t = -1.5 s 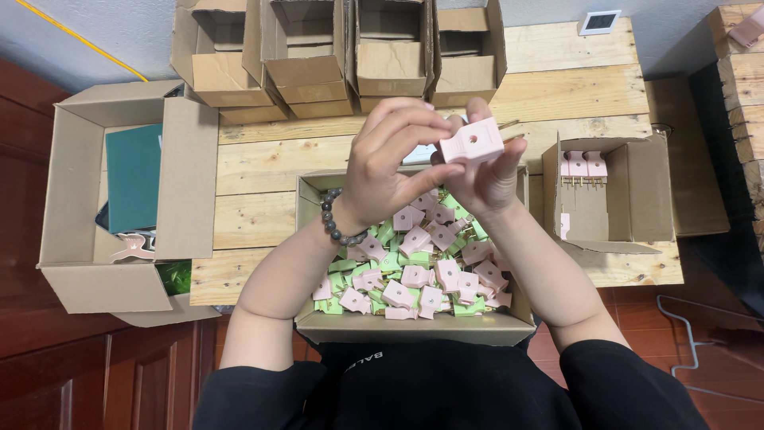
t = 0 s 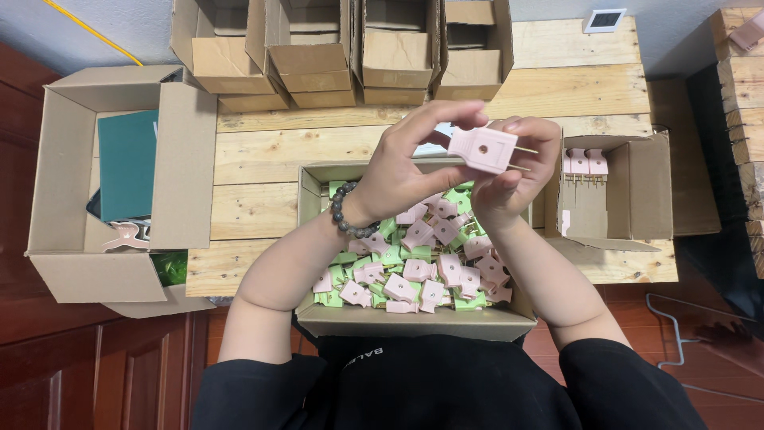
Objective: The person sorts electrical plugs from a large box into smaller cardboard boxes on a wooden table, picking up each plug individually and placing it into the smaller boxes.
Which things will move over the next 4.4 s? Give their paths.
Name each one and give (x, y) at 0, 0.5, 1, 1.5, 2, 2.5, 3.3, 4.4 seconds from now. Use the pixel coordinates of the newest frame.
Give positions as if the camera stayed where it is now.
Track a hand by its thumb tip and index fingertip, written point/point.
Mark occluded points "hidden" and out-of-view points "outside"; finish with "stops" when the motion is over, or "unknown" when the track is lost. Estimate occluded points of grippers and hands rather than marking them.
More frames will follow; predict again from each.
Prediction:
pink two-pin electrical plug: (483, 149) (482, 162) (474, 152) (465, 164) (457, 128) (466, 137) (463, 133) hidden
left hand: (483, 171)/(480, 107) (481, 182)/(482, 140) (481, 179)/(466, 117) (478, 172)/(468, 136) (466, 146)/(472, 106) (473, 163)/(458, 115) (466, 154)/(446, 118) (437, 130)/(423, 111)
right hand: (521, 178)/(517, 130) (505, 170)/(499, 119) (515, 162)/(502, 129) (477, 166)/(448, 125) (475, 155)/(483, 106) (499, 153)/(477, 119) (498, 146)/(474, 145) (446, 190)/(465, 164)

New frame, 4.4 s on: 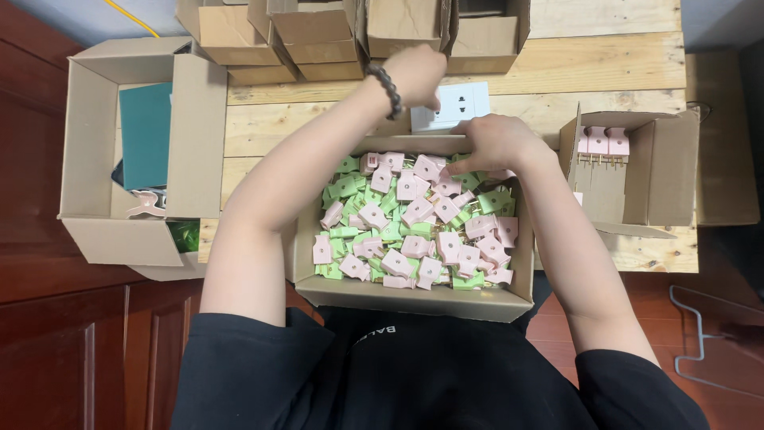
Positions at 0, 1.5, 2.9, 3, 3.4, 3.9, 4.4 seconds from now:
pink two-pin electrical plug: hidden hidden (472, 71) (471, 104) (556, 181) (600, 214) (595, 212)
left hand: (441, 112)/(428, 92) (450, 88)/(462, 90) (477, 93)/(476, 66) (477, 121)/(482, 91) (462, 235)/(480, 200) (429, 222)/(431, 210) (398, 217)/(398, 201)
right hand: (445, 175)/(468, 148) (457, 166)/(465, 132) (471, 166)/(477, 109) (486, 159)/(488, 111) (566, 189)/(581, 168) (611, 206)/(610, 206) (609, 209)/(606, 188)

